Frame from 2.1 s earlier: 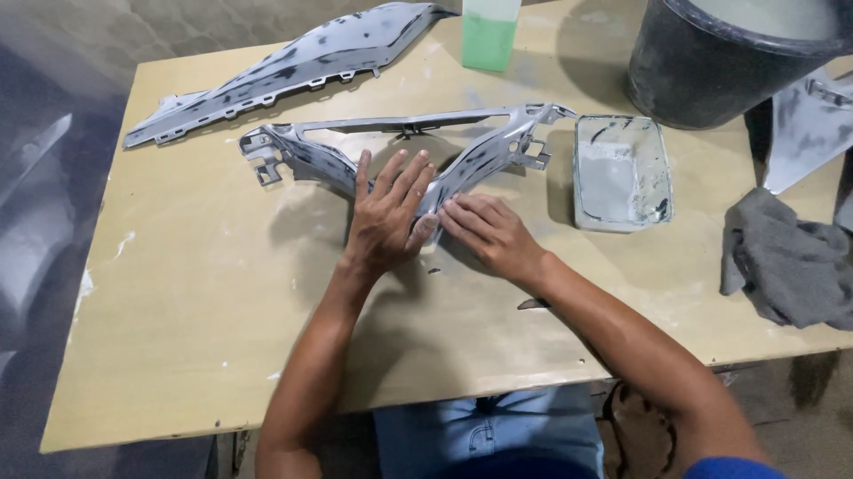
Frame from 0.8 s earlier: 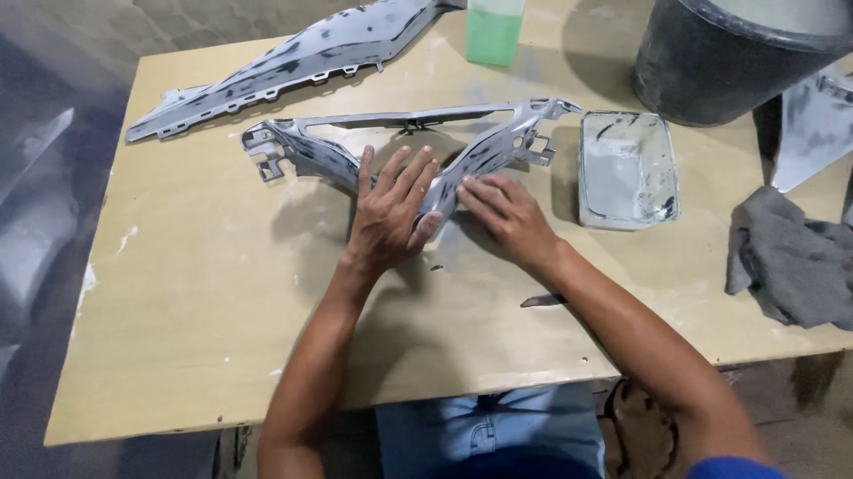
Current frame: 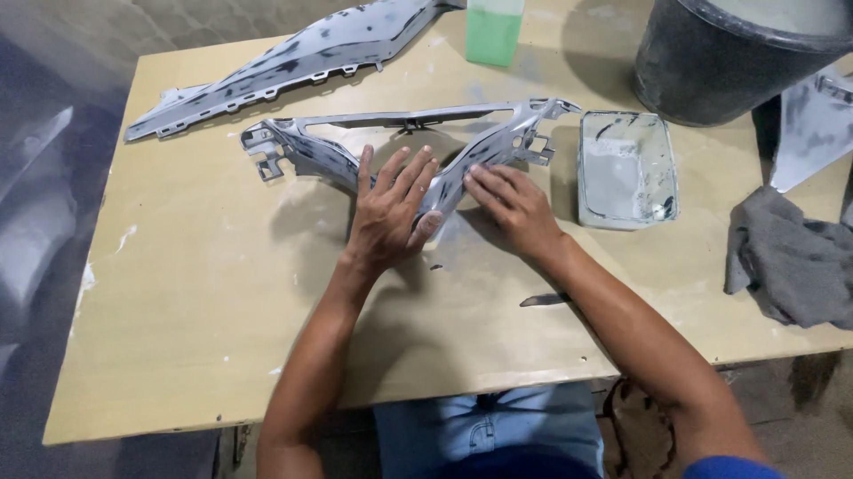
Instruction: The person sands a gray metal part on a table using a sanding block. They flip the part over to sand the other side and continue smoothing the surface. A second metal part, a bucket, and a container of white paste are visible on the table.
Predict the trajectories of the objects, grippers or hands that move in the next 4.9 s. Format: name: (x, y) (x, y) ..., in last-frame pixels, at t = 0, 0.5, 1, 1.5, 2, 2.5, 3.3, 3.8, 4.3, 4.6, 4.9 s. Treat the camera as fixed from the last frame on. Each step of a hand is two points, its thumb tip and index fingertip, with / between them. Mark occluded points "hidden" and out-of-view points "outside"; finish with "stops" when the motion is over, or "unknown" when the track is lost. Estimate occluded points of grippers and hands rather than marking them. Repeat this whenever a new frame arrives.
left hand: (442, 215)/(438, 161) (442, 214)/(437, 159) (443, 218)/(437, 161) (442, 221)/(436, 161) (444, 221)/(436, 161) (445, 224)/(437, 161) (446, 224)/(438, 163) (444, 223)/(437, 164) (441, 225)/(435, 163) (442, 224)/(432, 160) (437, 222)/(421, 157)
right hand: (468, 205)/(463, 180) (460, 210)/(457, 179) (454, 234)/(438, 192) (450, 233)/(443, 184) (439, 254)/(438, 187) (443, 236)/(455, 167) (473, 185)/(498, 128) (463, 205)/(476, 144) (440, 262)/(441, 185) (453, 227)/(456, 166) (446, 258)/(436, 196)

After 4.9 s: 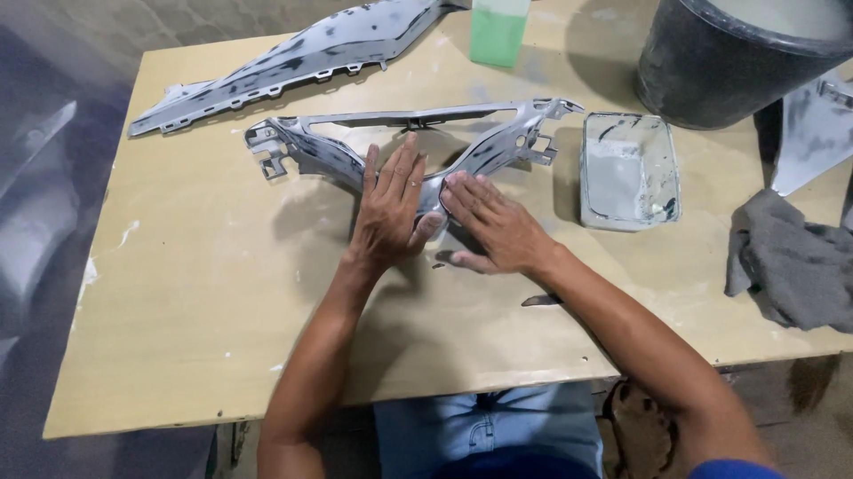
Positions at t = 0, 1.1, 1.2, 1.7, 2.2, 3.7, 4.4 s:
left hand: (441, 220)/(426, 155) (438, 216)/(433, 158) (439, 214)/(435, 157) (438, 217)/(434, 160) (440, 214)/(432, 158) (431, 198)/(436, 158) (425, 194)/(425, 162)
right hand: (449, 256)/(440, 194) (446, 266)/(439, 199) (449, 239)/(451, 178) (456, 231)/(462, 167) (451, 240)/(452, 178) (457, 234)/(442, 190) (451, 246)/(448, 187)

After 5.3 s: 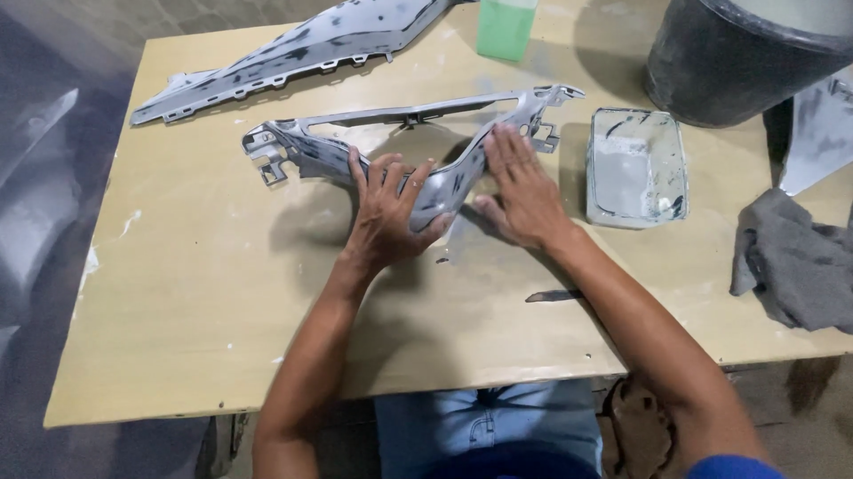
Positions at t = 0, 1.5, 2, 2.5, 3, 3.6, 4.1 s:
left hand: (445, 216)/(434, 161) (420, 188)/(417, 155) (419, 181)/(420, 170) (434, 196)/(436, 157) (432, 189)/(436, 159) (425, 184)/(432, 157) (425, 185)/(430, 158)
right hand: (476, 198)/(486, 138) (458, 254)/(446, 196) (463, 244)/(446, 198) (466, 228)/(455, 177) (466, 210)/(457, 157) (449, 251)/(440, 200) (458, 211)/(449, 171)

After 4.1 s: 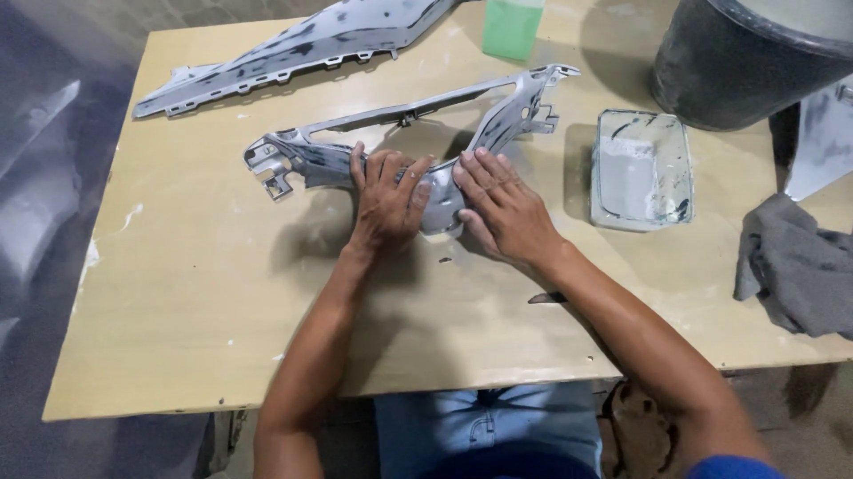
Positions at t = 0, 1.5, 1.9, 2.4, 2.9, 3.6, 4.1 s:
left hand: (427, 184)/(433, 157) (450, 213)/(444, 158) (416, 178)/(416, 148) (426, 174)/(419, 136) (455, 220)/(441, 157) (451, 225)/(436, 165) (456, 232)/(435, 165)
right hand: (461, 211)/(453, 170) (468, 212)/(452, 185) (467, 217)/(461, 177) (452, 239)/(450, 190) (464, 214)/(466, 158) (458, 237)/(453, 181) (472, 221)/(469, 165)

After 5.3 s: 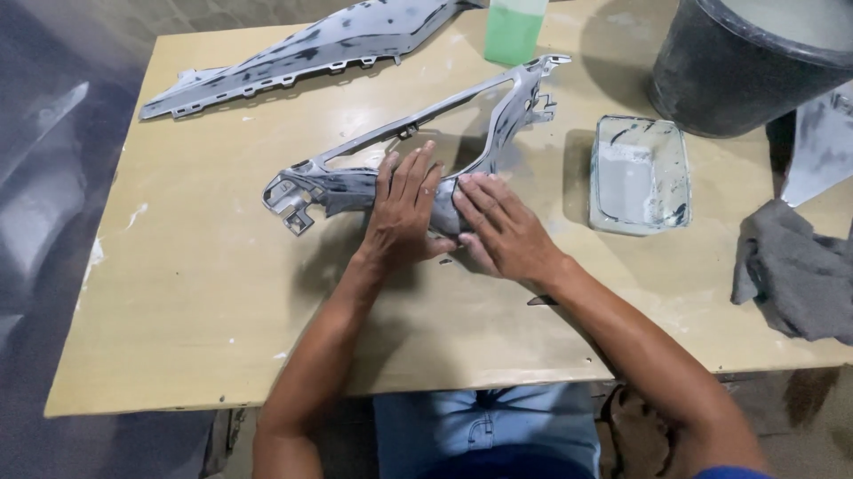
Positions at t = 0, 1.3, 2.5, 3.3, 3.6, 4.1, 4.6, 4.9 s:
right hand: (461, 235)/(452, 195) (475, 215)/(463, 182) (489, 202)/(467, 187) (487, 200)/(464, 181) (482, 200)/(468, 183) (484, 197)/(474, 179) (476, 207)/(464, 189) (484, 196)/(469, 181)

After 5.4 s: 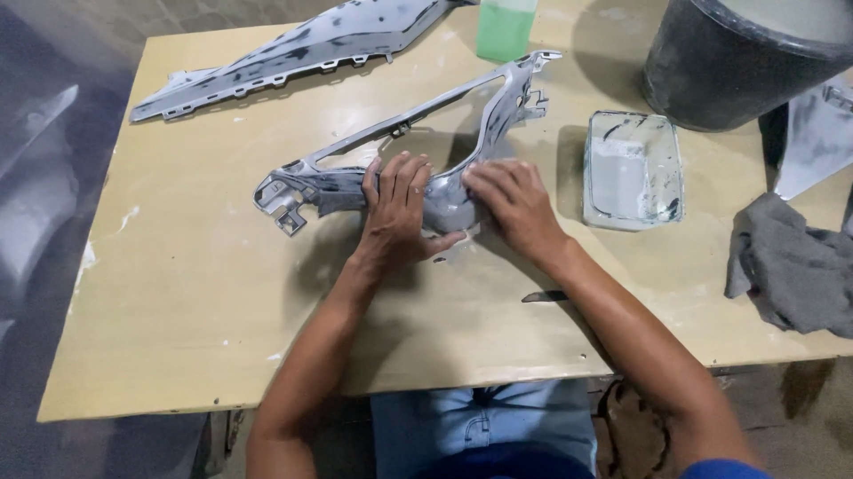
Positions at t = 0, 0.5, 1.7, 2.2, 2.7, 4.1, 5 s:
small gray sandpaper piece: (488, 166) (474, 183) hidden hidden hidden hidden hidden
right hand: (478, 193)/(464, 176) (471, 205)/(449, 189) (489, 178)/(478, 159) (489, 178)/(478, 159) (476, 186)/(466, 165) (464, 201)/(451, 183) (491, 178)/(479, 160)

